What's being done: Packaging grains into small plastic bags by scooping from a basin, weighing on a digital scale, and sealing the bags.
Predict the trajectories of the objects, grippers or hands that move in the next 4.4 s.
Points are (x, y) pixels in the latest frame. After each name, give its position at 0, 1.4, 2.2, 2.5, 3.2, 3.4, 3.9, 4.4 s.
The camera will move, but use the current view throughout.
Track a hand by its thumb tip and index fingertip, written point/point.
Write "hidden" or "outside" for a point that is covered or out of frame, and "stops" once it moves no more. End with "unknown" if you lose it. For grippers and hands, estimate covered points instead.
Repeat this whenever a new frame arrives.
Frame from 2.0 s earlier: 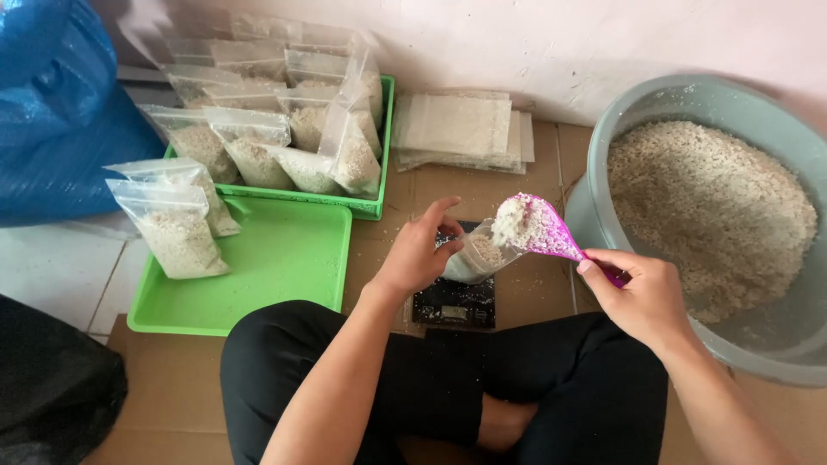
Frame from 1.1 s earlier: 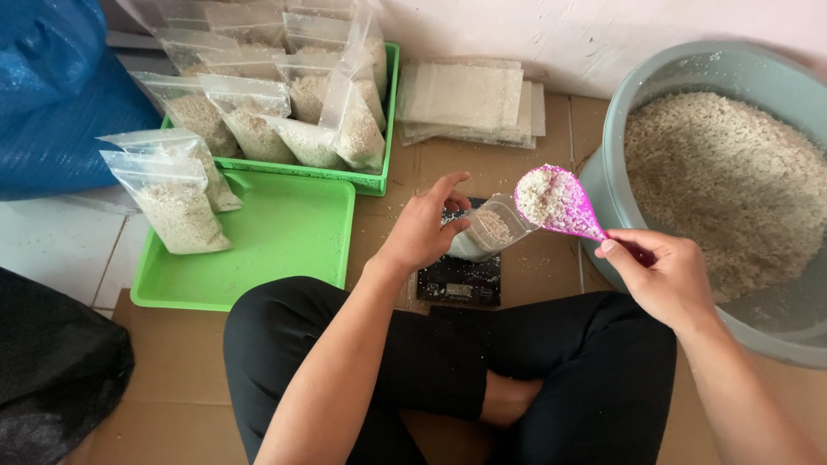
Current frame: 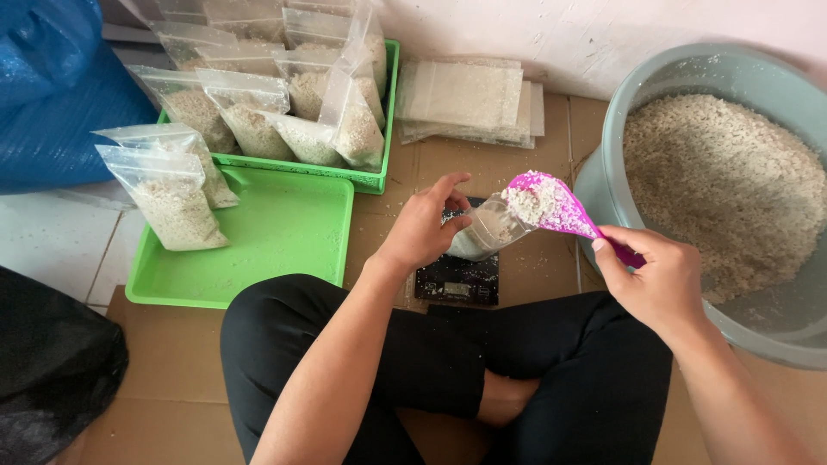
pink plastic scoop: (563, 212) (568, 211) (558, 217) (555, 222) (554, 222) (554, 222) (557, 219) (671, 185)
left hand: (469, 221)/(469, 180) (468, 221)/(471, 186) (467, 221)/(471, 187) (469, 220)/(472, 185) (469, 221)/(472, 188) (468, 221)/(472, 188) (467, 221)/(472, 188) (435, 220)/(440, 183)
right hand: (601, 243)/(597, 228) (607, 236)/(604, 223) (600, 240)/(598, 231) (596, 244)/(594, 236) (596, 245)/(593, 237) (594, 242)/(592, 235) (596, 244)/(596, 232) (671, 242)/(669, 231)

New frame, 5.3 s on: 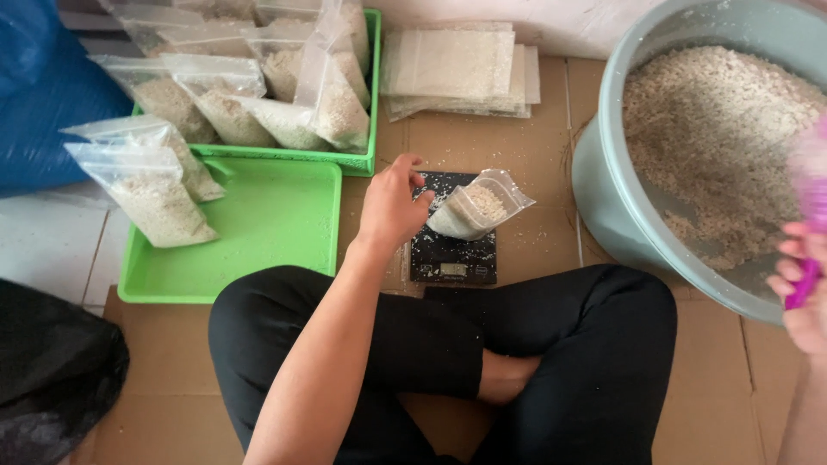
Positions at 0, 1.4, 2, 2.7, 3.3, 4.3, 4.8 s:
pink plastic scoop: (814, 200) (720, 145) (575, 183) (596, 172) (805, 157) (576, 184) (567, 186)
left hand: (429, 195)/(420, 165) (423, 199)/(422, 171) (456, 198)/(459, 161) (456, 196)/(460, 162) (454, 197)/(458, 162) (463, 204)/(463, 162) (464, 200)/(463, 163)
right hand: (800, 238)/(787, 232) (753, 173)/(739, 184) (620, 214)/(618, 198) (642, 209)/(626, 204) (822, 202)/(813, 201) (616, 221)/(615, 201) (608, 224)/(606, 202)

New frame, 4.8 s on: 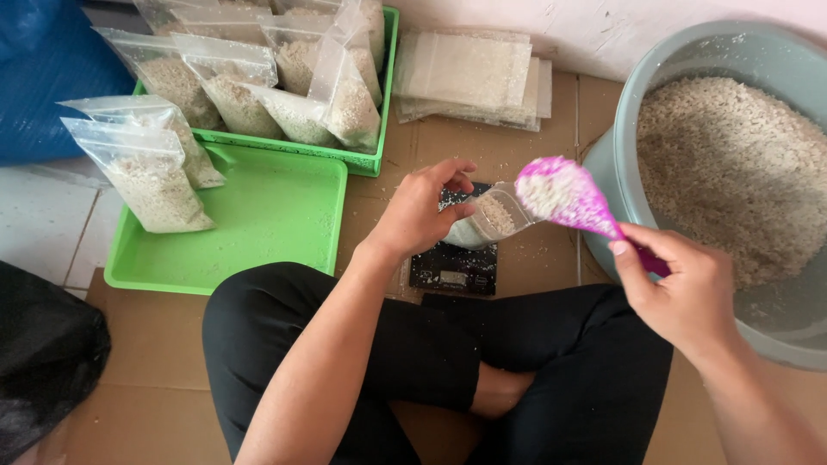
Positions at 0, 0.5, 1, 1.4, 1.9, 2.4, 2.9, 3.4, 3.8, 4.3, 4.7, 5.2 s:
pink plastic scoop: (580, 205) (575, 212) (577, 210) (571, 210) (595, 197) (682, 228) (655, 212) stops
left hand: (473, 209)/(475, 172) (473, 210)/(475, 174) (475, 209)/(477, 175) (472, 207)/(478, 177) (472, 206)/(478, 176) (463, 216)/(472, 190) (466, 215)/(469, 210) (461, 209)/(463, 211) (448, 212)/(452, 221) (447, 219)/(448, 212) (451, 219)/(448, 214) (459, 235)/(461, 202)
right hand: (618, 246)/(617, 224) (618, 246)/(614, 225) (621, 242)/(618, 223) (615, 244)/(612, 224) (638, 241)/(634, 229) (704, 244)/(698, 256) (526, 238)/(523, 222) (533, 224)/(529, 226) (538, 224)/(529, 225) (519, 229)/(520, 218) (528, 220)/(527, 222) (531, 234)/(534, 209)

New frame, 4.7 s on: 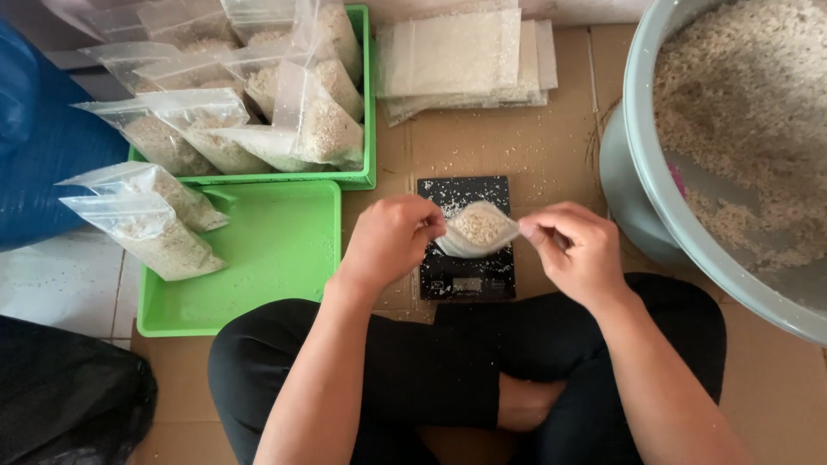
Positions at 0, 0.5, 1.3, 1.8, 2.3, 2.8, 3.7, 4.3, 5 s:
left hand: (441, 233)/(436, 228) (450, 251)/(446, 215) (469, 278)/(474, 208) (479, 251)/(479, 174) (478, 230)/(468, 161) (452, 228)/(440, 152) (445, 225)/(449, 183) (444, 226)/(439, 223) (457, 228)/(453, 220)
right hand: (524, 224)/(522, 227) (532, 237)/(532, 210) (512, 264)/(511, 214) (490, 242)/(496, 215) (493, 224)/(496, 216) (501, 222)/(501, 217) (501, 227)/(500, 221) stops

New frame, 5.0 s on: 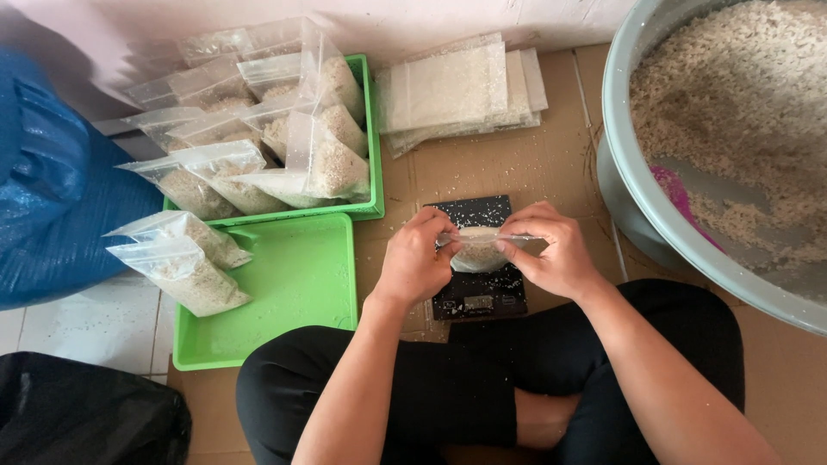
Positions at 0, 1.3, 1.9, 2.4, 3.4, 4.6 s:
small zip bag of grain: (478, 249) (486, 252) (488, 252) (493, 251) stops
left hand: (459, 246)/(455, 239) (471, 248)/(465, 231) (478, 249)/(474, 230) (482, 250)/(479, 234) stops
right hand: (497, 245)/(498, 238) (495, 251)/(495, 242) (492, 253)/(493, 243) (502, 253)/(501, 242) (511, 247)/(513, 240) (516, 251)/(520, 242)

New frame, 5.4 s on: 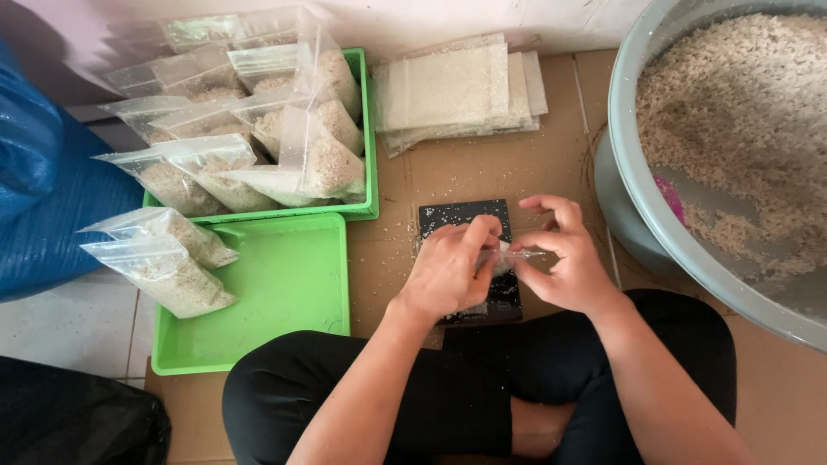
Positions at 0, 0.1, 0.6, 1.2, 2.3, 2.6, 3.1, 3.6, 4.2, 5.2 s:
small zip bag of grain: (501, 260) (501, 260) (506, 258) (502, 260) (487, 255) (482, 256) (483, 256) (485, 256) (474, 262) (154, 339)
left hand: (492, 256)/(496, 236) (492, 254)/(495, 236) (493, 258)/(496, 241) (497, 259)/(502, 236) (456, 255)/(466, 234) (437, 256)/(449, 225) (436, 254)/(449, 211) (440, 255)/(453, 214) (455, 242)/(459, 247) (121, 321)/(100, 314)
right hand: (511, 260)/(516, 257) (509, 258)/(515, 256) (522, 261)/(531, 255) (512, 260)/(519, 259) (525, 263)/(530, 245) (529, 254)/(534, 248) (528, 261)/(531, 240) (529, 270)/(529, 227) (524, 267)/(523, 228) (511, 254)/(521, 224)

